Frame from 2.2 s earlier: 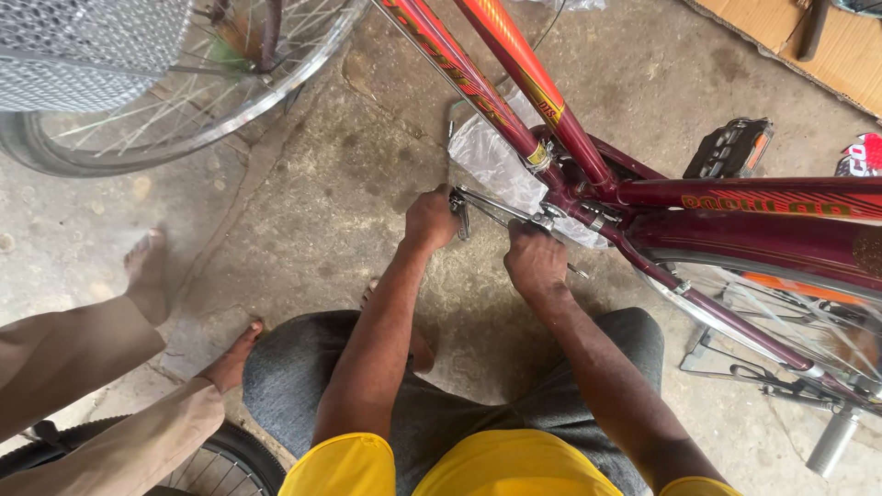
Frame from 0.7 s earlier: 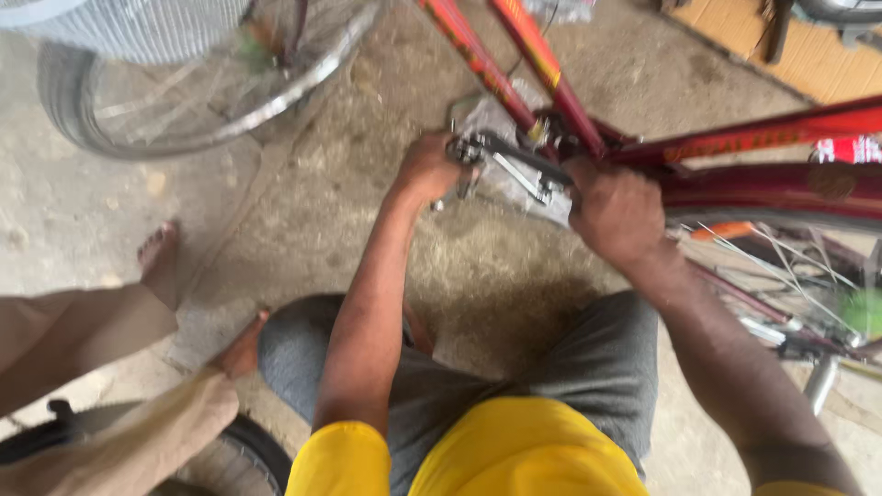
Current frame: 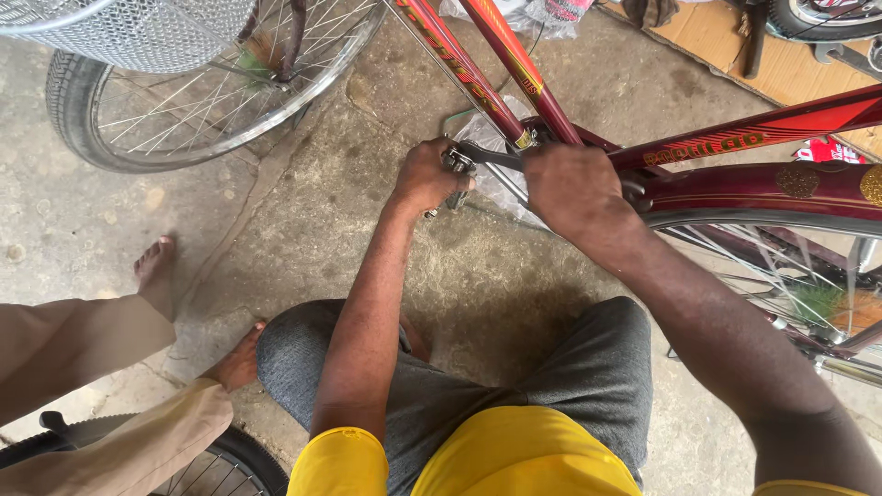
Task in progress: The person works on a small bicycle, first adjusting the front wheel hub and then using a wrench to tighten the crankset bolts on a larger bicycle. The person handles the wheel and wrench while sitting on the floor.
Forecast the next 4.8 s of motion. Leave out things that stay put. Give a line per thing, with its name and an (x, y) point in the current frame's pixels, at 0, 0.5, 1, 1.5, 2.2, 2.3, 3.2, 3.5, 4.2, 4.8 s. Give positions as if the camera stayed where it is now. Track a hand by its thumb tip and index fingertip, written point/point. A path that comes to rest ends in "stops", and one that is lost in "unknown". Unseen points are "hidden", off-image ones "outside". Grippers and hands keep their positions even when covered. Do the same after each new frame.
flat steel wrench: (503, 160) (488, 175) (496, 206) (467, 207) (489, 212) (488, 210) (499, 226) (497, 214) (479, 209) (503, 249)
black and silver pedal: (452, 176) (441, 170) (440, 184) (446, 199) (439, 182) (439, 180) (443, 200) (443, 208) (442, 206) (438, 183)
chrome crank arm: (507, 183) (484, 181) (493, 193) (497, 206) (492, 189) (493, 188) (500, 204) (493, 199) (499, 204) (496, 190)
left hand: (469, 183)/(459, 158) (444, 177)/(438, 164) (445, 189)/(435, 177) (454, 206)/(438, 191) (449, 190)/(437, 171) (450, 188)/(439, 166) (452, 204)/(448, 179) (452, 206)/(452, 190) (456, 200)/(437, 185) (450, 189)/(450, 173)
right hand: (544, 180)/(546, 174) (527, 199)/(523, 191) (528, 253)/(518, 208) (451, 200)/(458, 205) (506, 233)/(507, 222) (507, 228)/(508, 215) (517, 241)/(514, 228) (515, 231)/(509, 218) (471, 209)/(478, 210) (509, 268)/(512, 268)

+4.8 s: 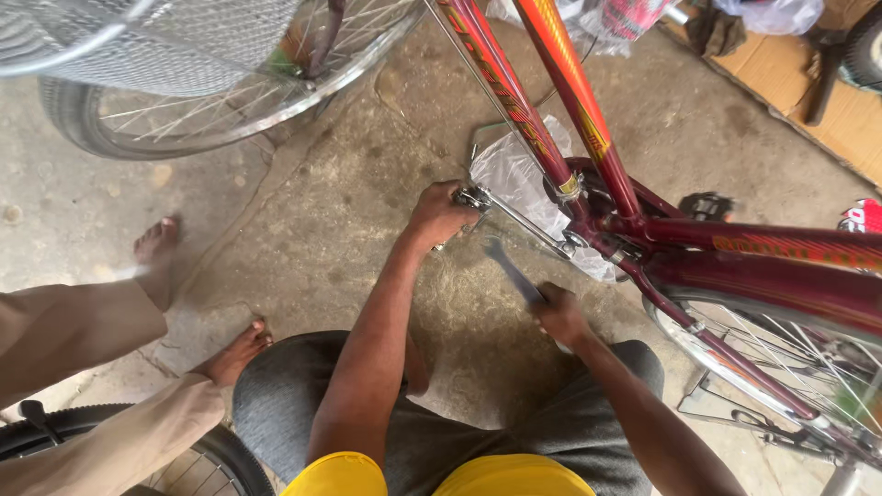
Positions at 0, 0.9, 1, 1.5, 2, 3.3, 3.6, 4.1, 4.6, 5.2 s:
flat steel wrench: (521, 281) (529, 227) (523, 231) (521, 273) (596, 334) (624, 277) (589, 263) (604, 261) (541, 254) (573, 311)
black and silver pedal: (463, 207) (472, 196) (470, 199) (488, 246) (554, 297) (505, 210) (488, 220) (514, 234) (472, 210) (528, 278)
chrome crank arm: (525, 223) (521, 213) (522, 216) (530, 250) (557, 267) (550, 226) (544, 231) (555, 236) (527, 222) (549, 259)
left hand: (476, 216)/(477, 197) (472, 203)/(469, 189) (470, 207)/(464, 194) (493, 246)/(485, 233) (573, 297)/(559, 293) (518, 231)/(515, 190) (496, 224)/(499, 203) (523, 233)/(518, 212) (476, 215)/(470, 194) (539, 278)/(532, 269)
right hand: (525, 302)/(528, 302) (574, 287)/(560, 236) (572, 294)/(560, 240) (527, 291)/(528, 275) (625, 374)/(618, 346) (664, 346)/(663, 321) (636, 317)/(635, 292) (671, 342)/(658, 295) (582, 307)/(576, 266) (599, 351)/(591, 329)

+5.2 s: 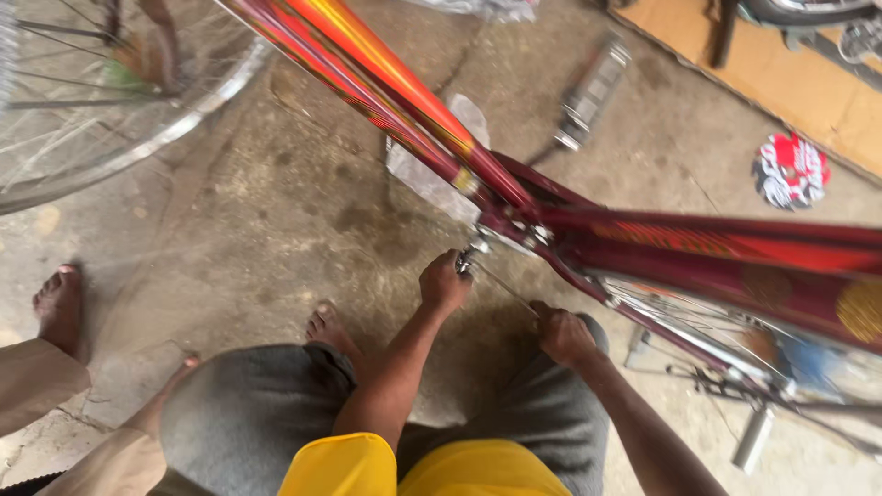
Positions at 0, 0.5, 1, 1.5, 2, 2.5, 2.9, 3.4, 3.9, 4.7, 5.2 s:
flat steel wrench: (510, 291) (566, 313) (614, 233) (563, 279) (545, 275) (447, 245) (440, 253) (398, 222) (438, 261) (443, 239) (438, 240)
black and silver pedal: (459, 266) (526, 298) (557, 308) (452, 242) (454, 249) (395, 223) (376, 221) (377, 223) (368, 216) (374, 208) (375, 213)
chrome crank arm: (477, 244) (506, 251) (515, 255) (482, 237) (481, 246) (446, 231) (439, 229) (437, 228) stops
left hand: (470, 264)/(462, 257) (548, 290)/(535, 282) (568, 313)/(564, 302) (458, 260)/(462, 236) (467, 261)/(463, 237) (396, 233)/(388, 215) (378, 231)/(367, 214) (382, 231)/(363, 212) (376, 222)/(367, 194) (379, 220)/(367, 202) (381, 222)/(370, 202)
right hand: (538, 326)/(529, 305) (596, 348)/(592, 341) (659, 321)/(672, 302) (613, 343)/(607, 305) (661, 354)/(623, 285) (529, 315)/(521, 274) (477, 293)/(470, 271) (372, 221)/(373, 216) (455, 293)/(462, 289) (476, 267)/(467, 248) (475, 269)/(463, 248)

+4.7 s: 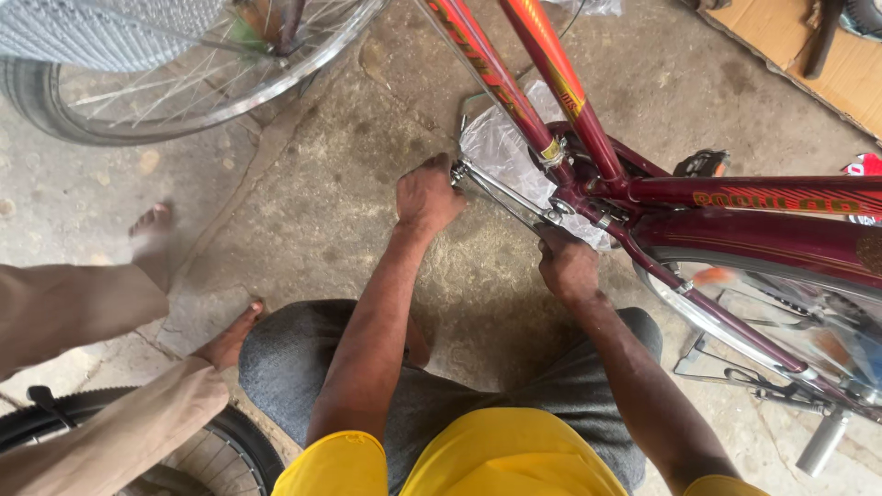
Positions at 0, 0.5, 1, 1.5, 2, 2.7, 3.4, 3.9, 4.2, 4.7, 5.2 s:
flat steel wrench: (513, 215) (509, 215) (501, 210) (470, 181) (527, 266) (529, 185) (504, 186) (500, 210) (501, 226) (503, 247) (503, 208)
black and silver pedal: (452, 178) (451, 183) (451, 185) (456, 179) (460, 171) (467, 164) (456, 172) (455, 184) (461, 190) (441, 193) (448, 188)
left hand: (455, 190)/(446, 171) (455, 192)/(448, 172) (455, 194)/(444, 174) (464, 190)/(449, 166) (464, 182)/(460, 155) (464, 176)/(463, 157) (454, 180)/(452, 165) (462, 185)/(447, 168) (458, 194)/(448, 178) (451, 204)/(449, 167) (447, 199)/(445, 171)
right hand: (542, 245)/(536, 226) (541, 247)/(533, 225) (525, 232)/(519, 216) (438, 180)/(439, 178) (556, 300)/(549, 302) (620, 225)/(584, 190) (558, 235)/(551, 206) (509, 224)/(513, 216) (444, 186)/(443, 191) (516, 273)/(516, 268) (531, 238)/(521, 220)

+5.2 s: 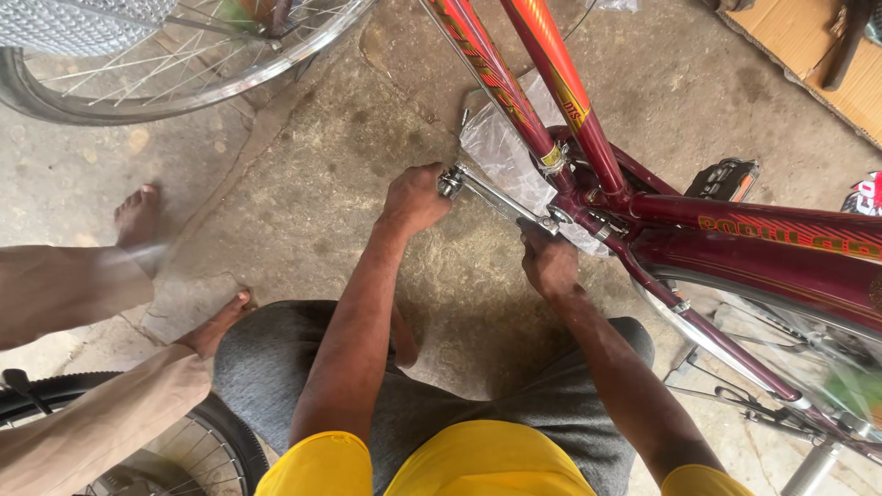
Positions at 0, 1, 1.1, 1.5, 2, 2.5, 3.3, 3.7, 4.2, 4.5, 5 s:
flat steel wrench: (502, 209) (510, 223) (515, 232) (507, 226) (501, 225) (463, 198) (513, 192) (504, 188) (504, 212) (473, 202) (492, 254)
black and silver pedal: (445, 186) (452, 215) (456, 201) (451, 209) (451, 199) (444, 185) (455, 162) (460, 160) (452, 182) (455, 193) (449, 181)
chrome crank arm: (506, 200) (509, 211) (509, 213) (507, 211) (509, 213) (507, 207) (508, 184) (500, 179) (509, 201) (512, 209) (507, 198)
left hand: (443, 197)/(443, 168) (466, 213)/(463, 174) (467, 208)/(460, 169) (463, 204)/(452, 174) (464, 200)/(450, 180) (453, 192)/(439, 175) (468, 178)/(459, 151) (461, 169)/(451, 153) (457, 179)/(444, 164) (459, 196)/(443, 171) (465, 189)/(445, 170)
right hand: (528, 241)/(519, 223) (535, 252)/(529, 234) (542, 260)/(534, 242) (532, 252)/(526, 235) (524, 249)/(513, 231) (451, 173)/(455, 169) (556, 235)/(564, 235) (556, 232)/(548, 198) (536, 249)/(535, 220) (460, 186)/(458, 179) (505, 281)/(508, 272)

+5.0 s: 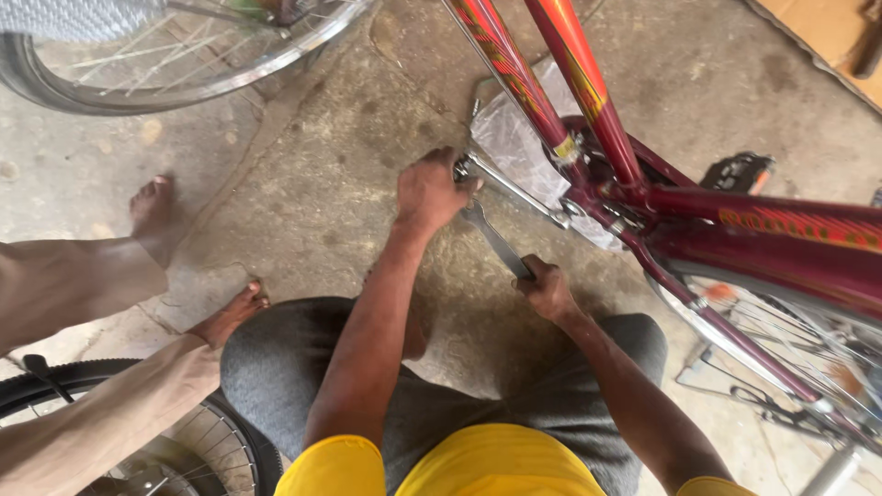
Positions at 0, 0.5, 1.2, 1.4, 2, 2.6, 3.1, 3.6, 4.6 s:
flat steel wrench: (502, 248) (512, 206) (516, 215) (506, 211) (489, 204) (535, 186) (519, 176) (513, 174) (515, 213)
black and silver pedal: (459, 174) (459, 171) (458, 187) (457, 187) (452, 183) (471, 155) (471, 155) (464, 153) (459, 166)
chrome crank arm: (518, 192) (516, 188) (519, 203) (519, 202) (520, 200) (523, 179) (523, 176) (512, 160) (521, 183)
left hand: (476, 182)/(455, 162) (482, 188)/(452, 166) (462, 193)/(453, 175) (458, 189)/(452, 171) (464, 191)/(446, 159) (479, 166)/(465, 141) (470, 166)/(464, 146) (464, 164)/(457, 146) (473, 171)/(459, 152)
right hand: (515, 276)/(518, 267) (544, 240)/(535, 216) (540, 240)/(533, 220) (514, 246)/(522, 249) (481, 221)/(493, 213) (581, 238)/(579, 198) (578, 222)/(578, 191) (554, 219)/(556, 193) (521, 241)/(529, 233)

